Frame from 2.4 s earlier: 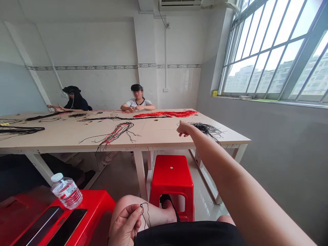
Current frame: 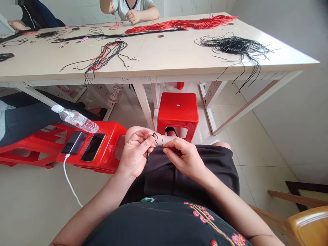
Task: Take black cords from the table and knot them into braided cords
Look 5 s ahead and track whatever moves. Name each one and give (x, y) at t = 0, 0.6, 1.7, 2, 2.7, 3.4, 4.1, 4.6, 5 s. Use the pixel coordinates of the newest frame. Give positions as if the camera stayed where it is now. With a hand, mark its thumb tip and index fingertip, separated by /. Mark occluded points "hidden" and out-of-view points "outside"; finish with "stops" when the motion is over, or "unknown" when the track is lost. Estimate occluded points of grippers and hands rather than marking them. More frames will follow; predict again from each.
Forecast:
black cord: (157, 141) (156, 142) (156, 141) (155, 141) (162, 144) (161, 147) (162, 146) (164, 147) (167, 148)
left hand: (155, 138)/(149, 132) (155, 138)/(149, 136) (151, 138)/(148, 135) (150, 137)/(145, 130) (163, 144)/(159, 142) (162, 148)/(162, 144) (162, 145)/(160, 141) (163, 150)/(157, 143) (169, 155)/(167, 147)
right hand: (166, 150)/(164, 151) (163, 155)/(159, 154) (170, 149)/(168, 148) (172, 150)/(170, 150) (166, 144)/(165, 146) (166, 145)/(166, 148) (164, 146)/(165, 150) (167, 143)/(165, 146) (170, 137)/(168, 140)

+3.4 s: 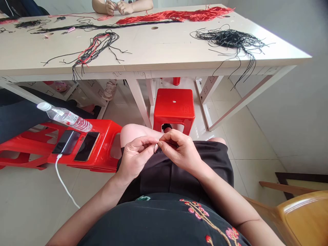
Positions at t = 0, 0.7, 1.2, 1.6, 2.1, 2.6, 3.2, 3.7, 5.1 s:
black cord: (156, 145) (157, 145) (159, 146) (162, 146) (156, 147) (165, 148) (155, 145) (157, 133) (159, 141)
left hand: (157, 146)/(157, 142) (157, 144)/(154, 139) (157, 148)/(152, 141) (164, 153)/(162, 145) (158, 146)/(156, 145) (166, 158)/(163, 156) (166, 156)/(163, 156) (165, 145)/(161, 145) (160, 136)/(158, 139)
right hand: (161, 143)/(161, 146) (159, 145)/(160, 148) (162, 141)/(160, 144) (165, 135)/(163, 138) (161, 145)/(161, 149) (173, 132)/(173, 137) (158, 147)/(159, 152) (166, 132)/(164, 131) (164, 144)/(161, 145)

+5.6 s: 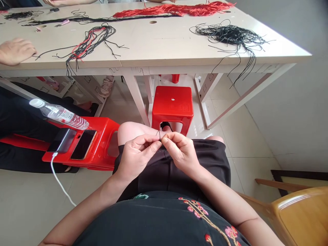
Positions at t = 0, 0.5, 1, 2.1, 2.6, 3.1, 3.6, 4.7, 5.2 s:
black cord: (160, 140) (162, 142) (150, 148) (147, 161) (147, 161) (152, 161) (154, 159) (159, 150) (166, 149)
left hand: (161, 143)/(159, 140) (161, 145)/(160, 145) (149, 147)/(148, 146) (149, 165)/(154, 157) (142, 164)/(148, 165) (147, 164)/(148, 166) (151, 161)/(155, 160) (157, 151)/(155, 145) (164, 153)/(167, 147)
right hand: (163, 139)/(163, 146) (166, 144)/(160, 135) (153, 152)/(149, 147) (150, 163)/(153, 163) (150, 162)/(151, 165) (155, 162)/(155, 165) (155, 161)/(156, 162) (164, 152)/(165, 155) (169, 150)/(172, 155)

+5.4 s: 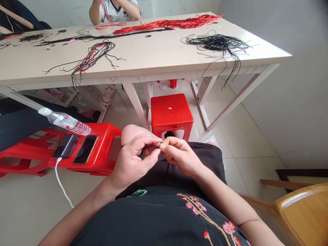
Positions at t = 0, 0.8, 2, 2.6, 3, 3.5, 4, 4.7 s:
left hand: (157, 152)/(161, 143) (157, 146)/(155, 142) (159, 147)/(156, 141) (157, 150)/(158, 140) (152, 149)/(164, 140) (157, 146)/(155, 137) (160, 152)/(159, 142) (161, 150)/(154, 144)
right hand: (160, 144)/(165, 152) (160, 147)/(161, 146) (161, 148)/(162, 150) (160, 145)/(164, 150) (156, 148)/(161, 152) (162, 145)/(165, 149) (162, 150)/(165, 154) (165, 148)/(162, 151)

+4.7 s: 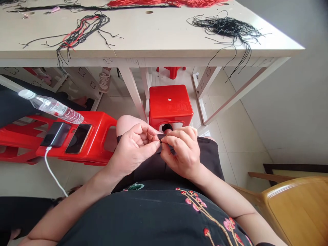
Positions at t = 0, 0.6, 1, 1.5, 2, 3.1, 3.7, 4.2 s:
right hand: (165, 141)/(163, 144) (167, 141)/(166, 144) (165, 140)/(164, 147) (167, 142)/(167, 151) (164, 141)/(164, 143) (164, 141)/(165, 143) (160, 144)/(162, 146) (162, 140)/(164, 145)

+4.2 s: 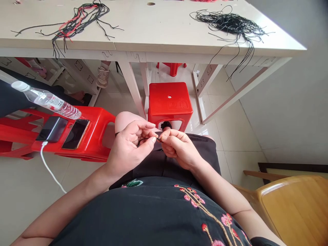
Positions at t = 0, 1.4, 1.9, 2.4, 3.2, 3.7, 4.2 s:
black cord: (157, 138) (149, 146) (149, 146) (148, 146) (146, 139) (155, 136) (157, 139)
left hand: (156, 138)/(154, 128) (144, 150)/(150, 150) (140, 155)/(148, 150) (144, 152)/(147, 149) (147, 143)/(147, 141) (154, 139)/(151, 133) (156, 140)/(154, 134)
right hand: (162, 136)/(164, 141) (148, 146)/(151, 151) unknown

